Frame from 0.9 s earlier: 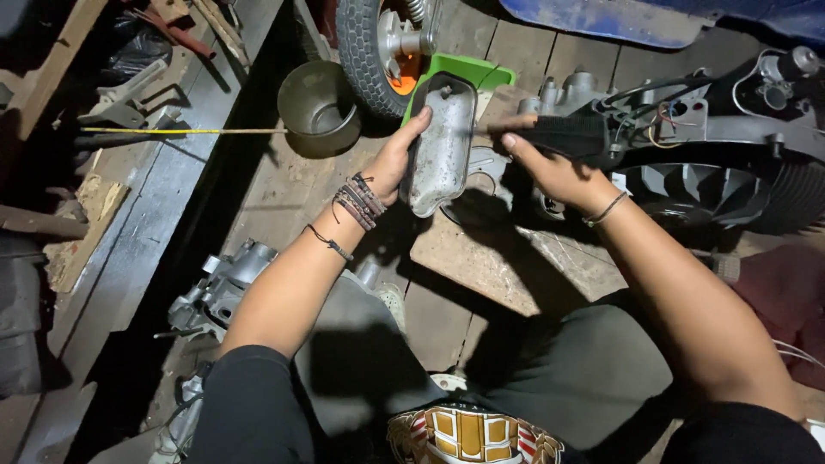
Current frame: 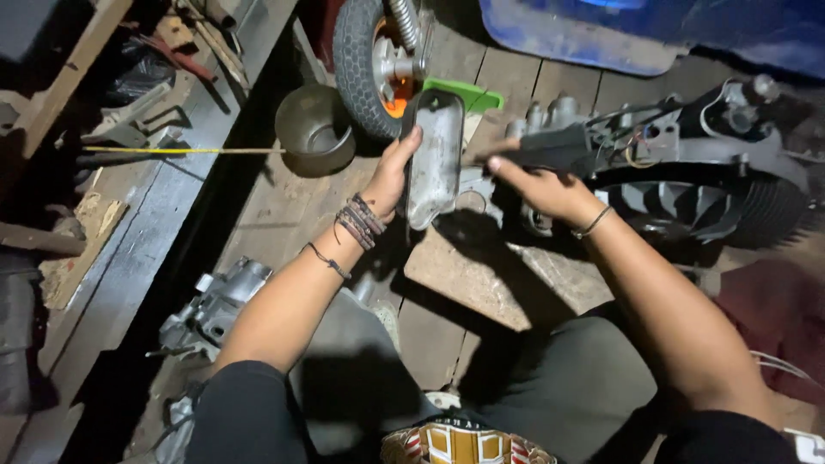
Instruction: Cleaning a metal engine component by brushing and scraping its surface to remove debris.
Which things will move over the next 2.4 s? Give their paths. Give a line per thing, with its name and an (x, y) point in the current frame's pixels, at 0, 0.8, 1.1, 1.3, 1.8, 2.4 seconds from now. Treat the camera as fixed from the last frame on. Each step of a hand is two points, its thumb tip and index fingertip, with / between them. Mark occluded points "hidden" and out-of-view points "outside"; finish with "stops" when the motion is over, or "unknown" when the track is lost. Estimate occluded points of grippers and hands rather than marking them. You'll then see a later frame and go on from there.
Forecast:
oblong silver metal engine cover: (434, 157) (433, 147) (443, 167) (429, 151) (420, 137) (408, 125)
black handheld cleaning tool with thin tip: (552, 159) (557, 150) (565, 144) (548, 159) stops
left hand: (418, 128)/(431, 131) (422, 115)/(434, 118) (430, 141)/(443, 141) (410, 124)/(425, 126) (395, 130)/(407, 116) (381, 134)/(381, 112)
right hand: (499, 162)/(488, 158) (492, 163)/(485, 154) (502, 138)/(497, 133) (486, 176)/(479, 169) (491, 161)/(481, 148) (488, 172)/(478, 160)

